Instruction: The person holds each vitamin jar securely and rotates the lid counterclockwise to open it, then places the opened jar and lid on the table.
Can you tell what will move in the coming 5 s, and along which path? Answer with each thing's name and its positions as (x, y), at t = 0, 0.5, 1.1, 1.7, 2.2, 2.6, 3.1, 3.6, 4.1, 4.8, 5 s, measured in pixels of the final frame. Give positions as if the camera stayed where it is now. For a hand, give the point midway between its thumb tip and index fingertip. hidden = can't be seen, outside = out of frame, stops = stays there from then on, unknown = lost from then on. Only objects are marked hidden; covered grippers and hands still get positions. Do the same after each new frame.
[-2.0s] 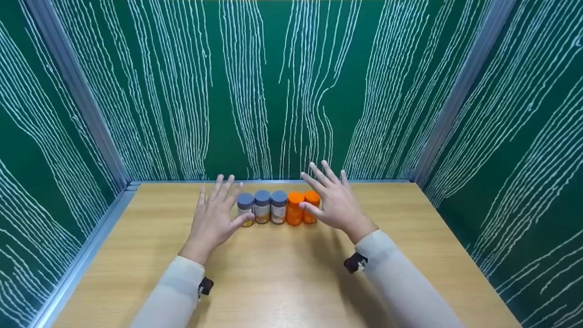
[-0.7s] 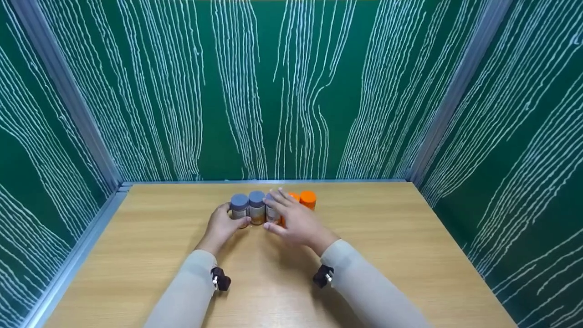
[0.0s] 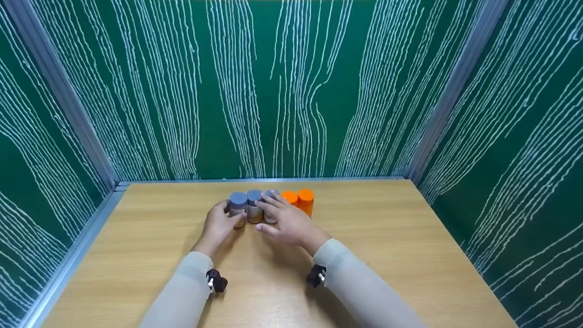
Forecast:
gray vitamin jar with white and yellow label: (238, 210) (244, 203) (266, 210) (270, 215) stops
gray jar lid with orange and white inside: (238, 199) (251, 194) (275, 203) (281, 212) stops
left hand: (251, 206) (258, 201) (284, 209) (287, 214) (286, 217) stops
right hand: (268, 212) (278, 199) (292, 191) (291, 205) (288, 211) (288, 214) (288, 216) (289, 206) (288, 210) (289, 212) (290, 215)

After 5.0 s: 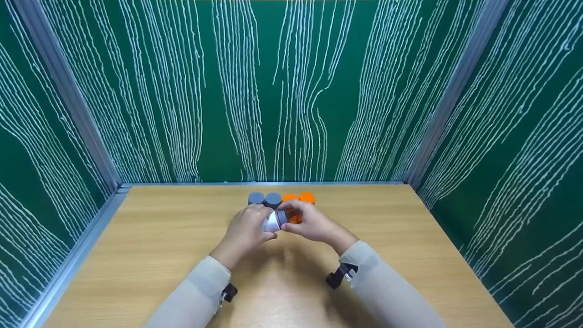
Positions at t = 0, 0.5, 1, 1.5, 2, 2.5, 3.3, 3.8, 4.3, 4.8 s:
right hand: (291, 217) (293, 204) (288, 208) (288, 213) (290, 218) (290, 210) (289, 213) (289, 216) (290, 221) (289, 210)

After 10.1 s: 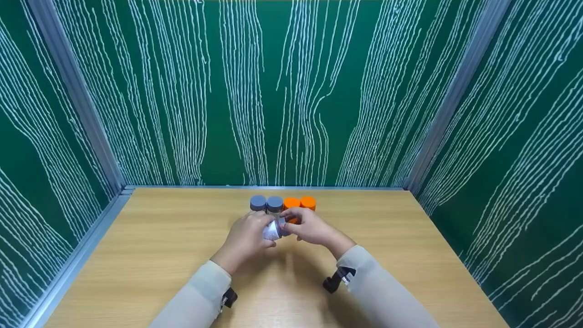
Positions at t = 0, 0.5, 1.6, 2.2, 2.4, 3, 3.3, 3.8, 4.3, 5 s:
gray vitamin jar with white and yellow label: (271, 231) (271, 231) (271, 231) (271, 231) (271, 231) (270, 230) (269, 228) (254, 219) (223, 212) (189, 220)
gray jar lid with orange and white inside: (281, 225) (281, 225) (283, 228) (282, 226) (282, 225) (285, 224) (289, 220) (302, 210) (323, 204) (346, 214)
left hand: (290, 230) (289, 229) (289, 230) (289, 231) (289, 231) (288, 229) (285, 227) (270, 217) (237, 208) (201, 214)
right hand: (292, 221) (291, 223) (291, 221) (291, 223) (293, 225) (295, 224) (298, 220) (312, 205) (334, 203) (357, 214)

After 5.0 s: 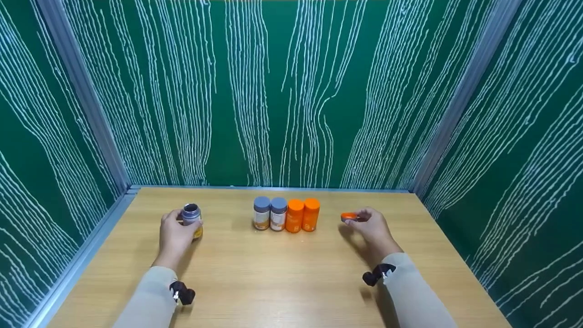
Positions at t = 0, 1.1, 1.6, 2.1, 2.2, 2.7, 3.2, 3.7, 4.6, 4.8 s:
left hand: (204, 214) (200, 211) (203, 210) (212, 199) (219, 200) (249, 207) (262, 207) (273, 207) stops
right hand: (361, 216) (368, 224) (366, 222) (365, 210) (363, 207) (346, 193) (317, 190) (303, 197) (291, 204) (291, 204)

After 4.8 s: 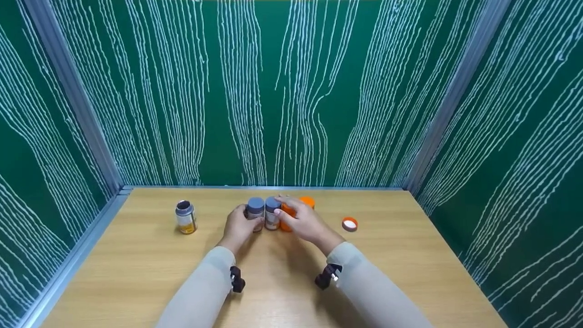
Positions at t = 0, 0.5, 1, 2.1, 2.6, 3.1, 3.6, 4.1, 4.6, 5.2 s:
gray vitamin jar with white and orange label: (255, 213) (254, 203) (259, 208) (269, 222) (270, 223) stops
left hand: (268, 209) (267, 203) (272, 209) (284, 223) (284, 224) stops
right hand: (286, 203) (288, 200) (292, 198) (289, 208) (288, 215) (287, 218) (287, 220) (286, 223) (284, 226) (288, 213)

